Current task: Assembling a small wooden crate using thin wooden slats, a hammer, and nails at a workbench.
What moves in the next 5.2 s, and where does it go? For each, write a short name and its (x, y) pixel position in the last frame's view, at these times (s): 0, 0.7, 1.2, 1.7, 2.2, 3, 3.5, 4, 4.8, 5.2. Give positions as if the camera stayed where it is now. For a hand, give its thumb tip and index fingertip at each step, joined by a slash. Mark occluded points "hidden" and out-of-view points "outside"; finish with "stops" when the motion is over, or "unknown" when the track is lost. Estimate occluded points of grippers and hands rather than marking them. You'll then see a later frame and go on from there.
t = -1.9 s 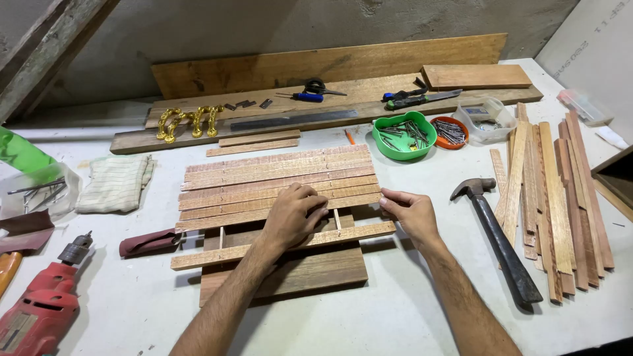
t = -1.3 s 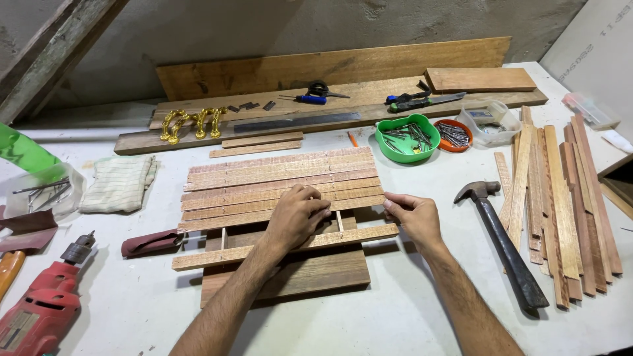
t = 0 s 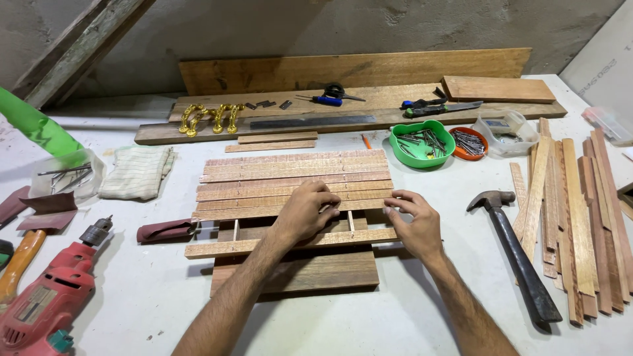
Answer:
red electric drill: (51, 295) (51, 295) (51, 295) (51, 295) (51, 295) (46, 284) (58, 247) (143, 186) (167, 174) (171, 174)
left hand: (339, 212)/(337, 202) (340, 212)/(338, 203) (336, 214)/(331, 204) (193, 244)/(187, 233) (40, 326)/outside (43, 330)/(27, 316) (21, 322)/(3, 273) (98, 238)/(66, 188) (110, 197)/(87, 164) (115, 203)/(92, 164)
right hand: (387, 210)/(386, 200) (389, 209)/(387, 201) (389, 208)/(393, 195) (249, 234)/(242, 217) (113, 288)/(49, 269) (69, 300)/outside (79, 294)/(26, 221) (169, 229)/(165, 183) (179, 211)/(180, 173) (181, 213)/(181, 170)

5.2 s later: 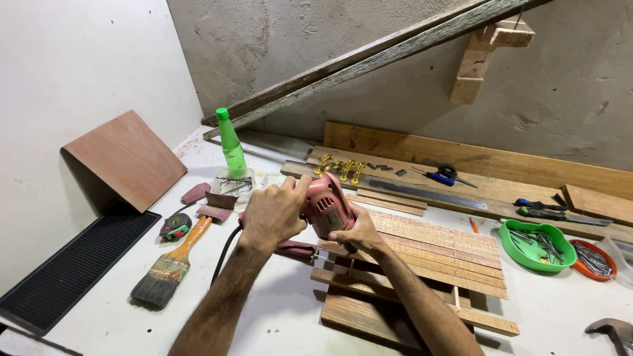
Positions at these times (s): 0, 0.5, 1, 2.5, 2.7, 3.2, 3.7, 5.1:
red electric drill: (324, 207) (325, 207) (327, 207) (432, 229) (433, 228) (438, 231) (441, 232) (230, 255)
left hand: (298, 215)/(299, 186) (298, 214)/(303, 182) (296, 211)/(307, 181) (412, 231)/(422, 210) (418, 231)/(424, 209) (427, 232)/(429, 210) (428, 230)/(432, 212) (217, 285)/(182, 248)
right hand: (329, 238)/(329, 206) (330, 239)/(327, 205) (332, 239)/(328, 199) (439, 265)/(440, 217) (441, 264)/(440, 216) (446, 265)/(443, 222) (449, 267)/(448, 221) (236, 267)/(240, 242)

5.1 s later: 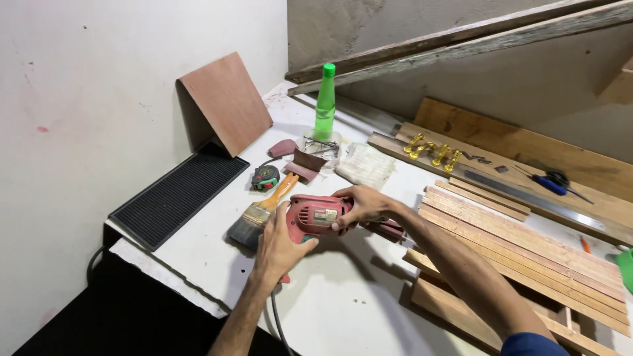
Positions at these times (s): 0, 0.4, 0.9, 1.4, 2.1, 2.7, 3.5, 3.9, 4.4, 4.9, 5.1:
red electric drill: (315, 216) (308, 220) (305, 220) (309, 216) (330, 207) stops
left hand: (315, 242)/(289, 199) (312, 236)/(279, 203) (310, 233)/(278, 204) (331, 229)/(321, 207) (542, 308)/(555, 294) (557, 311)/(557, 303) (571, 313)/(574, 300) outside outside outside outside
right hand: (335, 229)/(331, 205) (319, 209)/(322, 204) (310, 204)/(323, 202) (328, 203)/(331, 187) (600, 303)/(601, 298) (631, 346)/(628, 340) outside outside outside outside outside

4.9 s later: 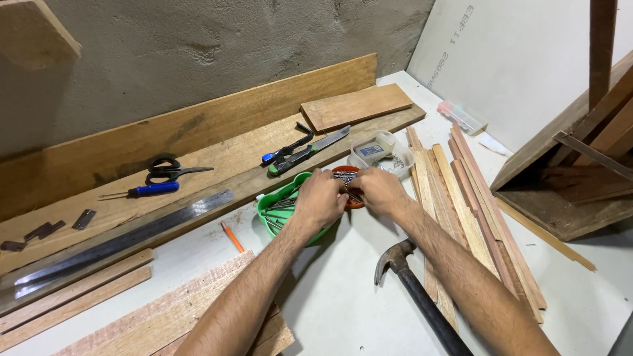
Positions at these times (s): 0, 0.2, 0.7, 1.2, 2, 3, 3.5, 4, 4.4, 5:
claw hammer with black handle: (421, 302) (421, 302) (421, 302) (421, 302) (432, 307) outside outside outside outside outside
small metal nail: hidden hidden hidden (353, 182) (364, 258) outside outside stops
left hand: (345, 198)/(341, 191) (346, 198)/(341, 190) (346, 199)/(342, 192) (358, 195)/(349, 187) (365, 266)/(363, 256) outside outside outside outside outside
right hand: (359, 195)/(352, 188) (362, 197)/(354, 186) (361, 196)/(357, 192) (356, 183)/(358, 180) (398, 276)/(406, 257) outside/(271, 350) (293, 350)/(296, 336) outside/(260, 344) outside/(265, 336) outside

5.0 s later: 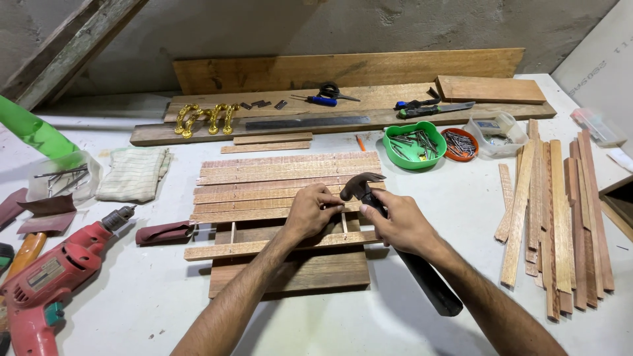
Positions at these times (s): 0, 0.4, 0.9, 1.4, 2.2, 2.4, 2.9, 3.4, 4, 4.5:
claw hammer with black handle: (402, 243) (400, 241) (402, 240) (401, 242) (402, 242) (398, 244) (402, 243) (431, 241) (432, 237) (440, 243)
left hand: (343, 210)/(341, 202) (343, 208)/(341, 202) (341, 207)/(340, 200) (341, 208)/(341, 201) (341, 209)/(338, 203) (340, 208)/(339, 201) (339, 209)/(338, 203) (331, 211)/(333, 204) (334, 210)/(335, 201) (369, 199)/(370, 192)
right hand: (363, 209)/(363, 201) (359, 208)/(365, 208) (359, 206)/(365, 209) (357, 210)/(363, 216) (358, 207)/(364, 213) (358, 210)/(362, 212) (359, 209)/(362, 212) (400, 211)/(404, 199) (410, 216)/(422, 206) (420, 213)/(431, 204)

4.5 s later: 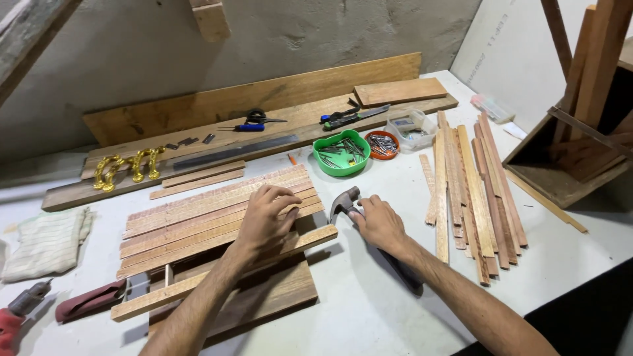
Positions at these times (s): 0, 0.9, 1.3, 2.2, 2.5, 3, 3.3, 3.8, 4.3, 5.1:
claw hammer with black handle: (378, 238) (366, 232) (366, 232) (366, 232) (366, 232) (366, 232) (366, 232) (379, 241) (373, 228) (240, 263)
small metal nail: hidden hidden hidden hidden hidden (389, 149) (384, 170) (351, 190) (235, 206) (149, 254)
left hand: (299, 213)/(298, 206) (382, 147)/(380, 147) (387, 148)/(383, 145) (384, 149)/(384, 141) (395, 143)/(393, 132) (384, 157)/(386, 147) (380, 174)/(381, 172) (342, 199)/(348, 193) (232, 210)/(234, 205) (146, 257)/(145, 254)
right hand: (352, 215)/(361, 204) (396, 143)/(398, 139) (396, 148)/(401, 150) (397, 144)/(393, 142) (401, 139)/(396, 137) (391, 156)/(388, 160) (388, 174)/(384, 171) (356, 215)/(363, 202) (342, 200)/(356, 194) (171, 254)/(185, 250)

